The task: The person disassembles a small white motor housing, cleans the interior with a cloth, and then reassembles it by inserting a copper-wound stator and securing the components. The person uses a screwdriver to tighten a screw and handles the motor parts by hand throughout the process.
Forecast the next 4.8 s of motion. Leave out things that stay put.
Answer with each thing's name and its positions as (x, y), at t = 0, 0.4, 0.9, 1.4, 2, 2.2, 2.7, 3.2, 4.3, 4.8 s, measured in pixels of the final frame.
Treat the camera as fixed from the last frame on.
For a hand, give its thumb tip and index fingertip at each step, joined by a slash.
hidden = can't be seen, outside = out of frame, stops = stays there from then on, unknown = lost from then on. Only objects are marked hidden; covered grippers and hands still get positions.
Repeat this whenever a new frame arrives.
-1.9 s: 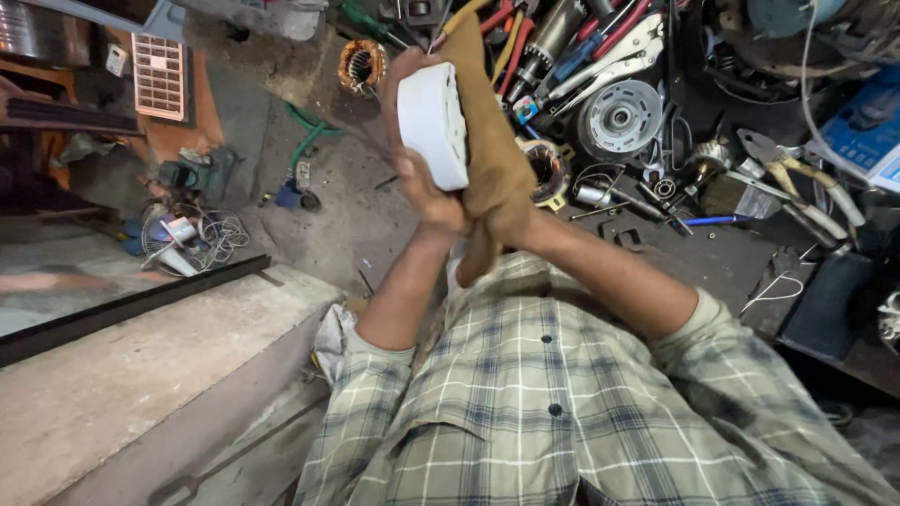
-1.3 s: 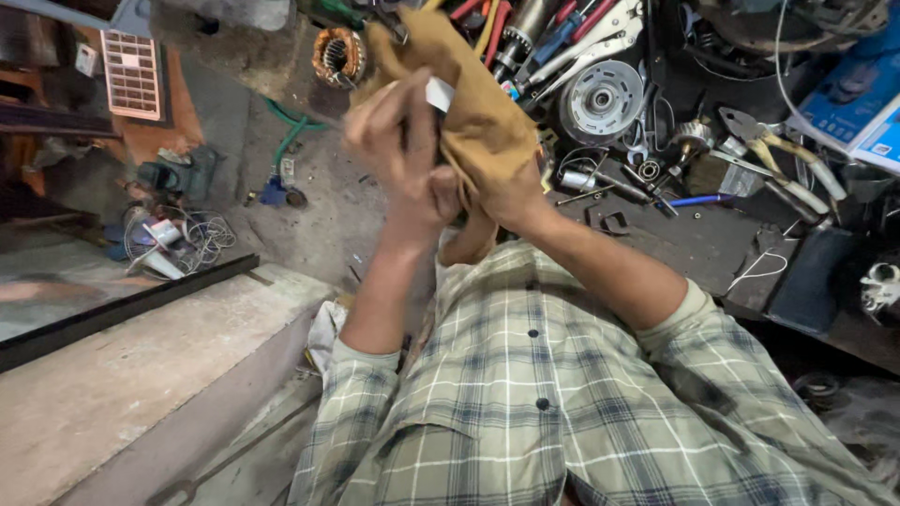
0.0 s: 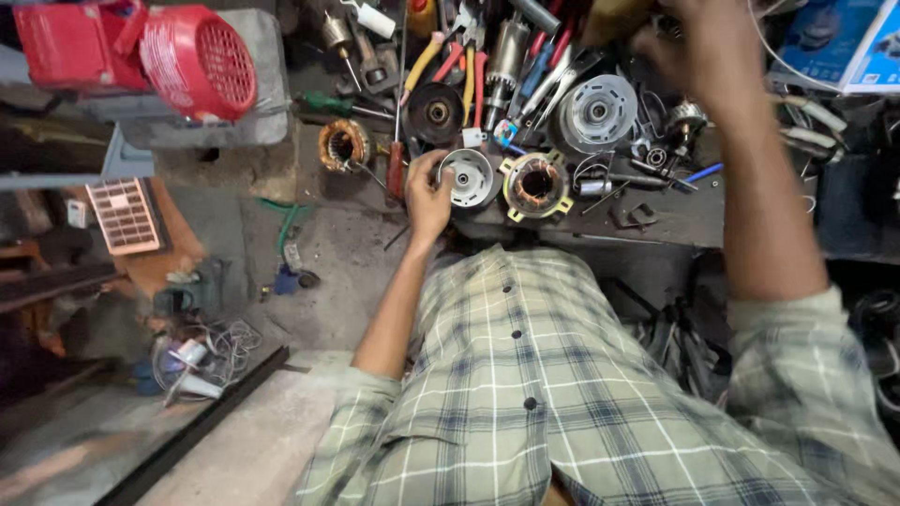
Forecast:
tan cloth: (616, 18) (599, 26) (576, 38) (548, 52) stops
white motor housing cup with side hole: (598, 111) (596, 110) (400, 200) (275, 234) (305, 242) (306, 240) (301, 266) (326, 275) (359, 267) (356, 269)
left hand: (449, 167)/(444, 152) (456, 167)/(450, 146) (438, 235)/(379, 164) (325, 258)/(258, 206) (325, 275)/(313, 201) (291, 263)/(319, 203) (268, 282)/(328, 240) (298, 286)/(346, 249) (333, 276)/(370, 247) (333, 277)/(362, 248)
right hand: (633, 78)/(673, 14) (578, 138)/(628, 70) (441, 182)/(431, 174) (386, 201)/(389, 155) (468, 249)/(464, 242) (465, 253)/(458, 229) (423, 265)/(389, 260) (356, 262)/(334, 249) (378, 262)/(368, 249) (371, 260)/(365, 245)

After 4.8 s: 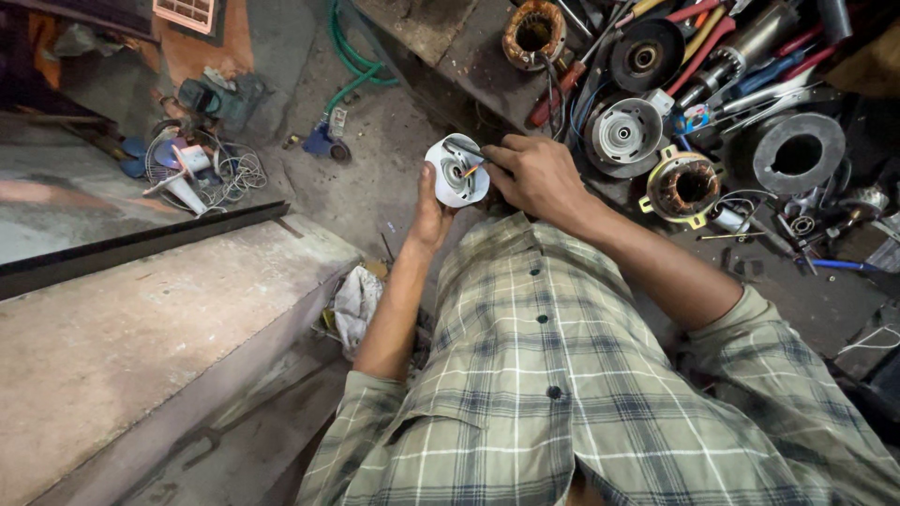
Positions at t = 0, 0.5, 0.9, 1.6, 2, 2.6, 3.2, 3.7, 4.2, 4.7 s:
white motor housing cup with side hole: (457, 170) (462, 168) (458, 163) (469, 160) (467, 154) (475, 157) (467, 138) (468, 136) (461, 118) (471, 110)
left hand: (423, 165)/(459, 152) (437, 161)/(465, 149) (426, 155)/(461, 141) (454, 162)/(461, 131) (452, 153)/(459, 123) (475, 159)/(468, 121) (460, 140)/(457, 103) (482, 173)/(457, 106) (478, 147)/(473, 97) (487, 138)/(483, 100)
right hand: (486, 170)/(487, 151) (472, 161)/(472, 139) (474, 145)/(477, 133) (473, 140)/(482, 133) (474, 160)/(469, 127) (475, 134)/(481, 125) (479, 138)/(478, 124) (476, 142)/(473, 129) (476, 143)/(473, 128) (488, 140)/(479, 119)

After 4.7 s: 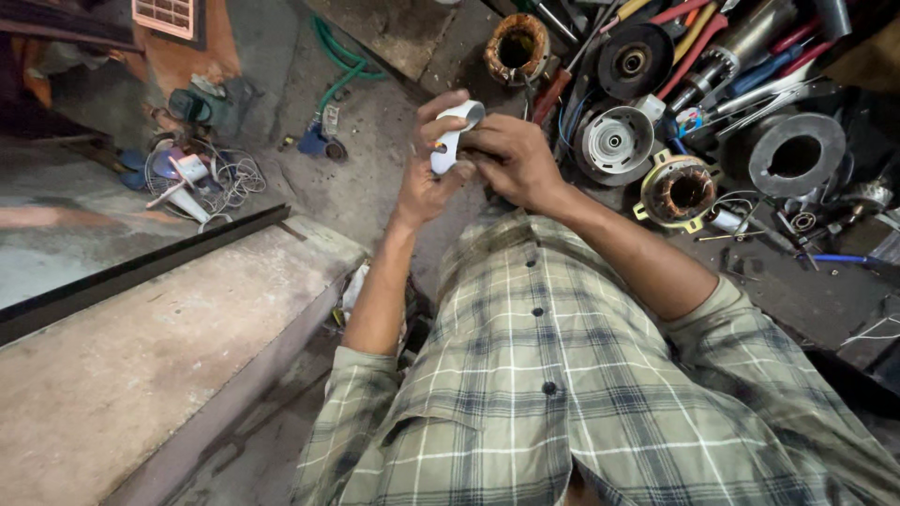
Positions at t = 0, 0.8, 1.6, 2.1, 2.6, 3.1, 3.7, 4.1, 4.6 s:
white motor housing cup with side hole: (454, 136) (481, 129) (458, 118) (464, 119) (444, 118) (467, 140) (482, 146) (485, 147) (489, 150)
amber oil bottle with red nozzle: hidden hidden hidden hidden hidden (627, 19) (534, 149) (533, 149) (523, 146)
left hand: (472, 164)/(466, 125) (469, 132)/(478, 115) (418, 100)/(441, 84) (427, 97)/(460, 78) (396, 89)/(435, 74) (423, 104)/(463, 88) (440, 108)/(480, 101) (443, 112)/(481, 104) (449, 113)/(489, 107)
right hand: (475, 159)/(464, 140) (479, 140)/(474, 126) (486, 134)/(476, 112) (468, 126)/(459, 103) unknown

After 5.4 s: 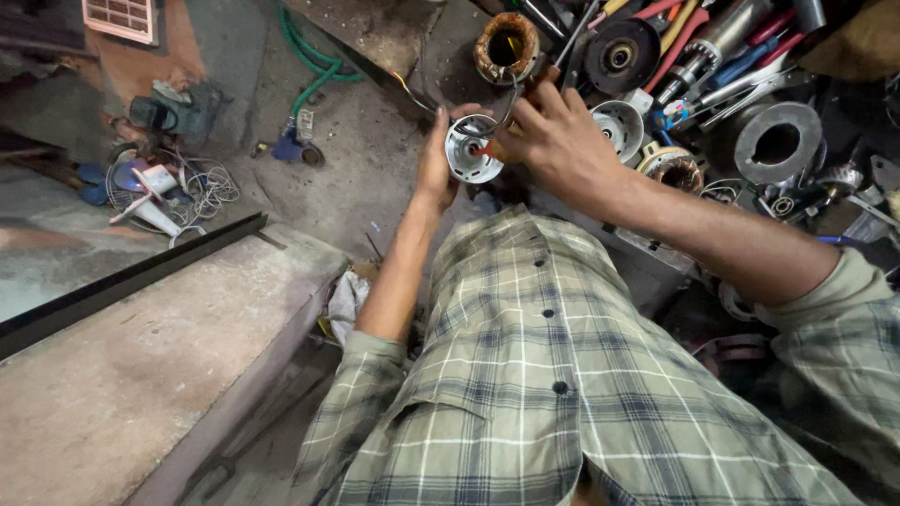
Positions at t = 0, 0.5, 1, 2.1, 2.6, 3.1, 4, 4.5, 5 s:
white motor housing cup with side hole: (475, 149) (475, 149) (474, 150) (448, 143) (438, 151) (415, 140) (432, 141) (452, 147) (454, 159)
amber oil bottle with red nozzle: (512, 139) (515, 144) (521, 145) hidden hidden (831, 149) (804, 194) stops
left hand: (438, 107)/(477, 106) (441, 103)/(482, 105) (440, 103)/(481, 104) (412, 102)/(450, 102) (404, 116)/(440, 114) (375, 97)/(412, 96) (395, 103)/(430, 98) (417, 107)/(450, 102) (425, 120)/(455, 117)
right hand: (521, 152)/(502, 133) (523, 158)/(502, 136) (541, 152)/(509, 128) (789, 21)/(794, 42) unknown

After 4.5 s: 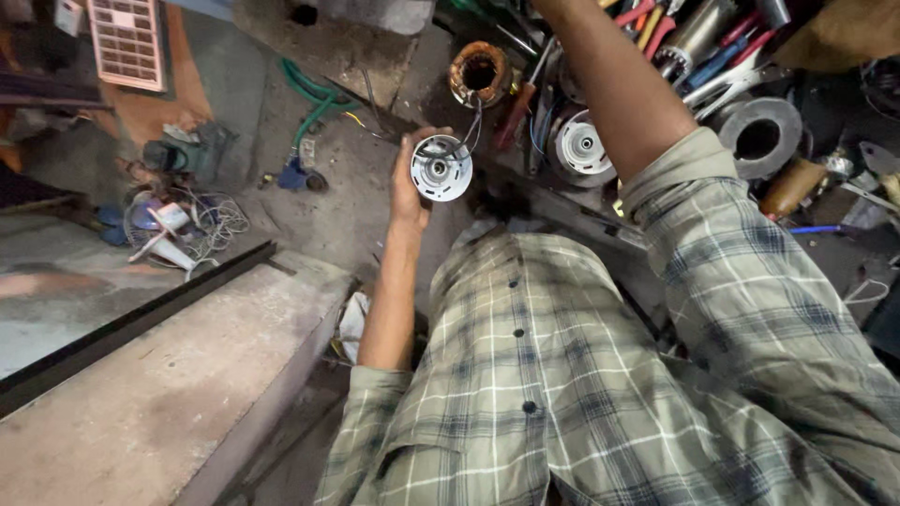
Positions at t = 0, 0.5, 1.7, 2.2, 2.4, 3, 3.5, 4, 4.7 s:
white motor housing cup with side hole: (440, 167) (444, 178) (445, 168) (443, 165) (443, 164) (431, 158) (425, 155) (432, 143) (423, 168)
copper-wound stator with black leads: (480, 73) (480, 73) (480, 73) (475, 87) (476, 87) (480, 88) (488, 102) (509, 97) (513, 115)
small metal rotor with shaft: hidden hidden (486, 77) (481, 77) (480, 78) (484, 76) (495, 95) (511, 87) (518, 99)
left hand: (404, 133)/(435, 124) (413, 144)/(442, 138) (411, 136)/(438, 130) (409, 133)/(438, 126) (410, 132)/(439, 126) (396, 127)/(426, 119) (388, 124)/(421, 112) (387, 122)/(420, 100) (409, 164)/(418, 146)

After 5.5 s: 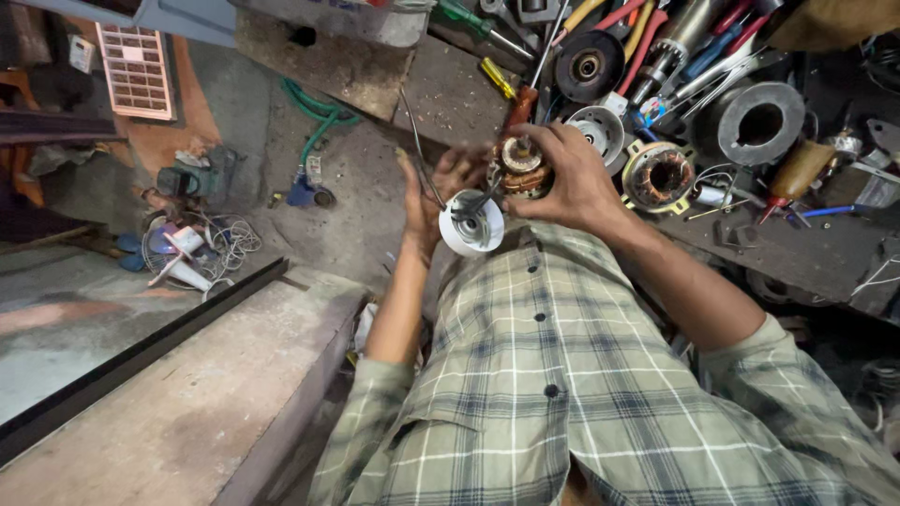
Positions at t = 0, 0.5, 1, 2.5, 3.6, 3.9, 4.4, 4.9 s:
white motor housing cup with side hole: (471, 222) (462, 237) (458, 239) (468, 248) (470, 245) (471, 246) (470, 243) (475, 236)
copper-wound stator with black leads: (520, 169) (497, 179) (495, 183) (499, 196) (503, 196) (507, 194) (498, 190) (504, 184)
small metal rotor with shaft: (522, 153) (502, 165) (499, 172) (505, 188) (510, 189) (513, 190) (502, 186) (508, 176)
left hand: (401, 156)/(468, 143) (450, 169)/(497, 156) (467, 178)/(492, 150) (478, 186)/(509, 160) (483, 195)/(515, 162) (490, 194)/(515, 164) (482, 191)/(511, 161) (486, 187)/(516, 152)
right hand: (512, 207)/(517, 128) (510, 187)/(503, 145) (500, 177)/(497, 157) (513, 197)/(504, 176) (523, 202)/(510, 178) (524, 200)/(514, 183) (512, 200)/(504, 175) (512, 194)/(503, 173)

